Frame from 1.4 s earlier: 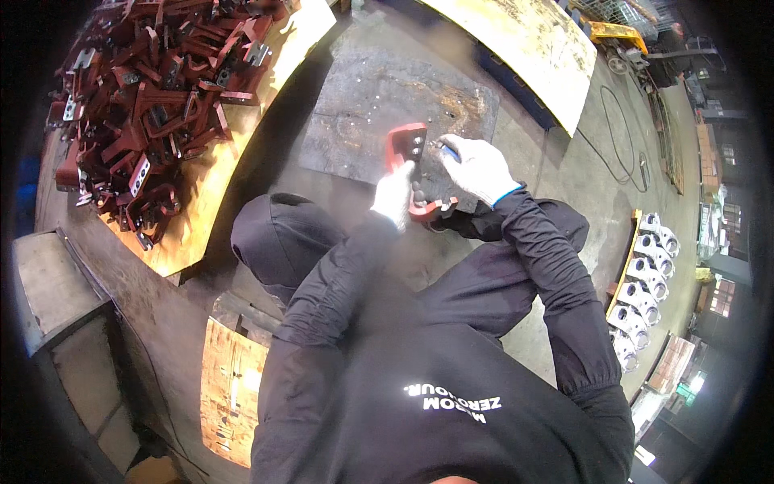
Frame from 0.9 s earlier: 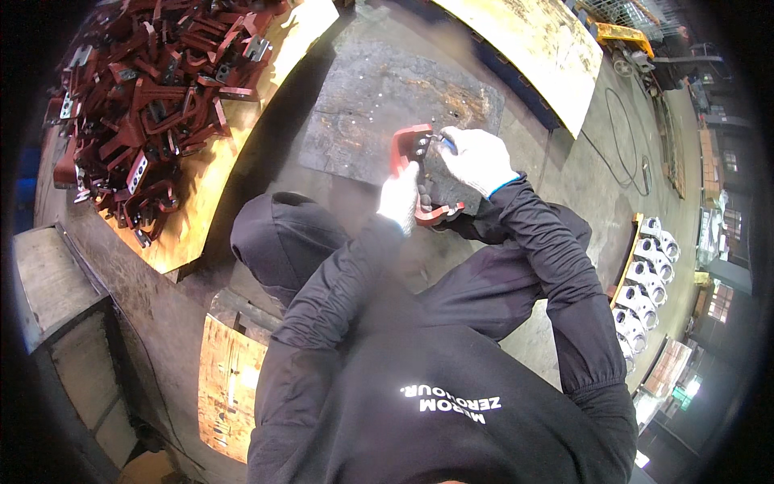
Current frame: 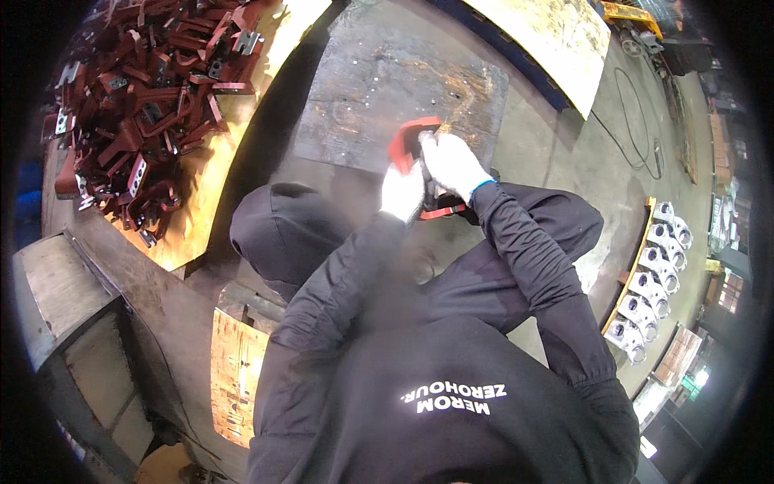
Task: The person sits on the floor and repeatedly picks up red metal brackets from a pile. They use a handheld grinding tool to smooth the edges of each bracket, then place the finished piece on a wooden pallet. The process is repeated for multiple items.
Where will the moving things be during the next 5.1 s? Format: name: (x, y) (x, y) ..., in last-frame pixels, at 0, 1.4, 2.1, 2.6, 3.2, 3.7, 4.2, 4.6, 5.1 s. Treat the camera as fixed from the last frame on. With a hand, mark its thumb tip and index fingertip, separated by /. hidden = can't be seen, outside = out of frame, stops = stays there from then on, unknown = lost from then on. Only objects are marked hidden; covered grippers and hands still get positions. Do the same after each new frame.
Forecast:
red metal bracket: (414, 163) (419, 156) (426, 158) (425, 157) (424, 157) (425, 150) (422, 149) (422, 161) (448, 148)
blue-handled deburring tool: (432, 148) (427, 160) (450, 150) (448, 145) (429, 169) (447, 163) (447, 147) (426, 172) (436, 155)
left hand: (420, 158)/(419, 157) (410, 141)/(423, 167) (411, 132)/(425, 155) (405, 134)/(418, 161) (412, 141)/(411, 170) (410, 124)/(414, 157) (409, 125)/(409, 149) (408, 136)/(411, 162) (436, 138)/(429, 158)
right hand: (419, 145)/(427, 153) (425, 165)/(428, 160) (449, 143)/(452, 151) (446, 147)/(460, 145) (416, 155)/(425, 162) (441, 144)/(444, 165) (449, 151)/(459, 151) (422, 169)/(426, 175) (438, 153)/(440, 156)

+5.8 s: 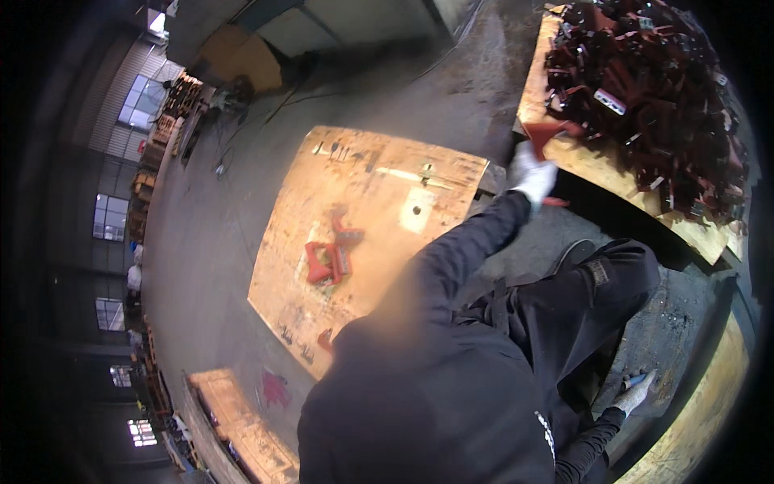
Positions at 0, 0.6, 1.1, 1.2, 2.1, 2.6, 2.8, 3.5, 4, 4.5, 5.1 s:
red metal bracket: (544, 145) (286, 249) hidden hidden hidden hidden hidden hidden hidden hidden hidden
red metal bracket: hidden hidden hidden hidden (592, 92) (698, 218) (672, 327) (631, 347) (620, 355) (626, 356) (621, 359)
blue-handled deburring tool: (635, 380) (628, 379) (609, 394) (609, 391) (627, 391) (661, 357) (661, 386) (632, 398) (646, 371) (647, 373) (636, 379)
left hand: (553, 162)/(537, 143) (316, 245)/(301, 246) (573, 159)/(570, 145) (596, 145)/(589, 133) (584, 90)/(591, 93) (684, 234)/(689, 239) (667, 321)/(668, 328) (639, 344)/(624, 347) (631, 350)/(616, 352) (637, 353)/(621, 357) (632, 354)/(614, 360)
right hand: (656, 370)/(643, 368) (653, 369)/(639, 373) (627, 379)/(620, 381) (626, 377)/(619, 379) (629, 385)/(622, 386) (660, 343)/(670, 343) (659, 365)/(667, 367) (628, 385)/(629, 380) (645, 370)/(648, 373) (647, 372)/(645, 380) (646, 373)/(629, 377)

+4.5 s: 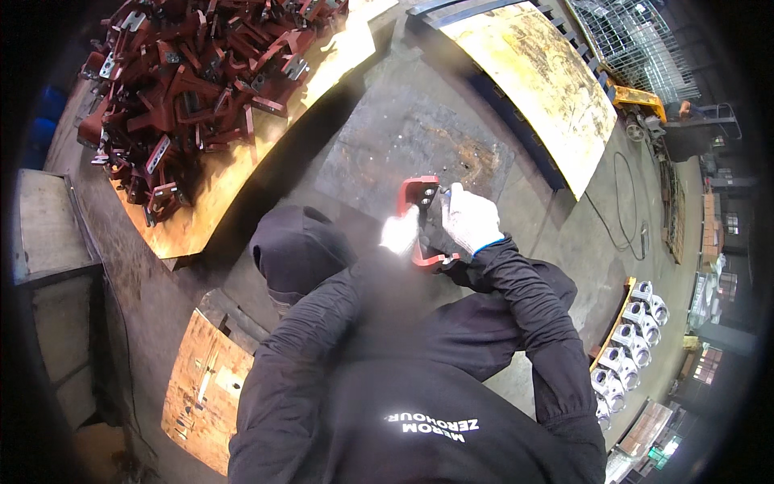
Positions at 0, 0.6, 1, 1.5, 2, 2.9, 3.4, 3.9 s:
blue-handled deburring tool: (446, 198) (448, 214) (449, 210) (428, 217) (454, 219) (427, 228) (442, 223) (449, 212)
left hand: (418, 207)/(418, 221) (417, 211)/(418, 232) (418, 206)/(422, 224) (418, 208)/(420, 227) (423, 213)/(416, 229) (421, 204)/(420, 220) (416, 206)/(415, 225) (407, 195)/(412, 200)
right hand: (444, 201)/(455, 199) (445, 202)/(444, 220) (445, 213)/(456, 209) (426, 211)/(429, 219) (446, 216)/(452, 225) (428, 222)/(437, 225) (437, 216)/(438, 226) (444, 219)/(455, 214)

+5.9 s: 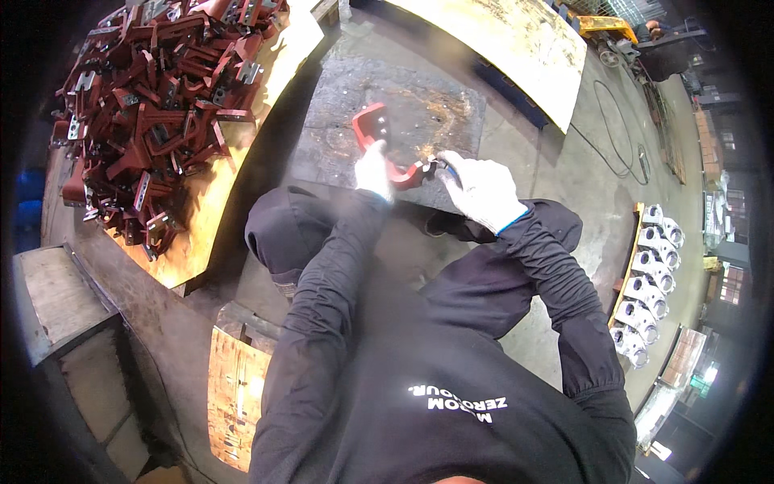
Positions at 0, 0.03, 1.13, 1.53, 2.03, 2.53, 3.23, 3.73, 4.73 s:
red metal bracket: (380, 148) (381, 148) (385, 150) (385, 149) (384, 150) (389, 147) (382, 156) (361, 111) (318, 91)
blue-handled deburring tool: (450, 171) (450, 170) (452, 165) (452, 165) (451, 162) (452, 159) (441, 175) (444, 179) (416, 141)
left hand: (383, 143)/(387, 144) (383, 143)/(387, 146) (384, 139)/(394, 144) (389, 140)/(393, 143) (383, 140)/(393, 143) (388, 136)/(395, 137) (389, 152)/(391, 156) (382, 112)/(371, 128) (341, 84)/(330, 103)
right hand: (446, 175)/(447, 158) (446, 173)/(447, 157) (449, 170)/(449, 150) (450, 168)/(451, 150) (449, 164)/(452, 148) (452, 163)/(456, 151) (441, 180)/(442, 175) (438, 185)/(444, 167) (400, 138)/(407, 119)

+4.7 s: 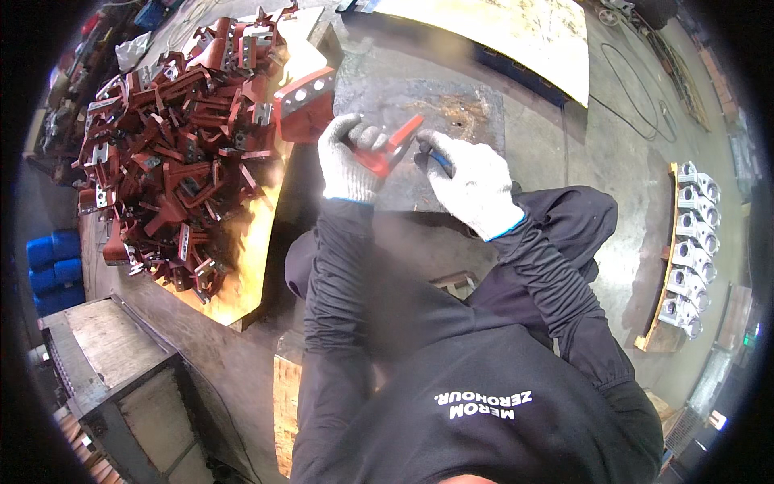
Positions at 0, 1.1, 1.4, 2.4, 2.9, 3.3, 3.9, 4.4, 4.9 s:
red metal bracket: (333, 127) (372, 136) (426, 132) (417, 159) (413, 158) (419, 164) (429, 167) (440, 163) (413, 154)
blue-handled deburring tool: (439, 159) (529, 136) (509, 132) (450, 127) (443, 111) (447, 120) (449, 130) (461, 165) (450, 133)
left hand: (354, 116)/(348, 137) (391, 130)/(383, 132) (417, 128)/(403, 104) (413, 140)/(414, 137) (408, 137)/(412, 135) (418, 143)/(421, 133) (425, 129)/(432, 133) (431, 119)/(429, 124) (383, 108)/(415, 105)
right hand: (423, 159)/(426, 138) (522, 111)/(515, 112) (457, 109)/(449, 114) (443, 132)/(447, 121) (435, 115)/(442, 106) (440, 121)/(454, 116) (442, 132)/(453, 133) (457, 128)/(454, 126) (436, 136)/(444, 128)

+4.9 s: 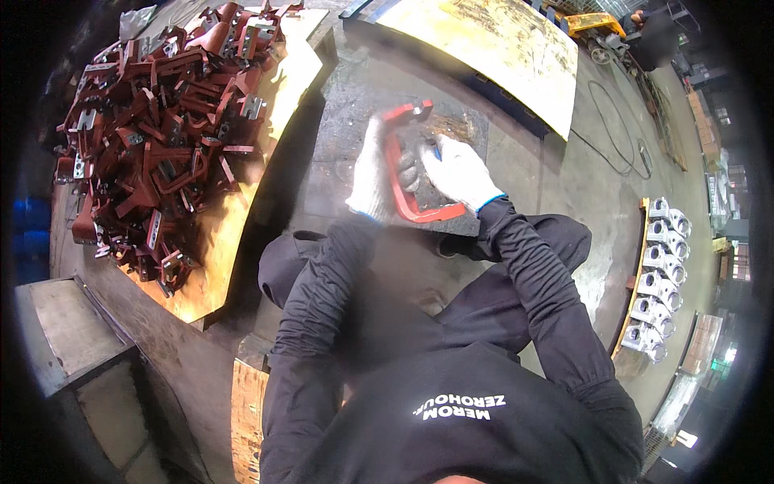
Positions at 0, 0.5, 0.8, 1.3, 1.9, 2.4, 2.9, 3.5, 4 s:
red metal bracket: (400, 167) (398, 173) (403, 175) (407, 180) (421, 187) (418, 187) (363, 145) (393, 175) (395, 178)
blue-handled deburring tool: (437, 151) (425, 143) (426, 144) (429, 147) (448, 178) (459, 175) (458, 116) (428, 117) (422, 121)
left hand: (379, 119)/(408, 120) (376, 115)/(422, 133) (382, 118)/(417, 133) (392, 126)/(411, 150) (423, 141)/(429, 154) (409, 128)/(424, 143) (329, 111)/(360, 114) (372, 144)/(406, 150) (378, 157)/(405, 143)
right hand: (423, 153)/(431, 146) (411, 144)/(417, 143) (415, 150)/(423, 149) (419, 151)/(425, 160) (438, 153)/(437, 160) (450, 143)/(443, 153) (442, 120)/(442, 104) (400, 124)/(403, 114) (396, 125)/(398, 123)

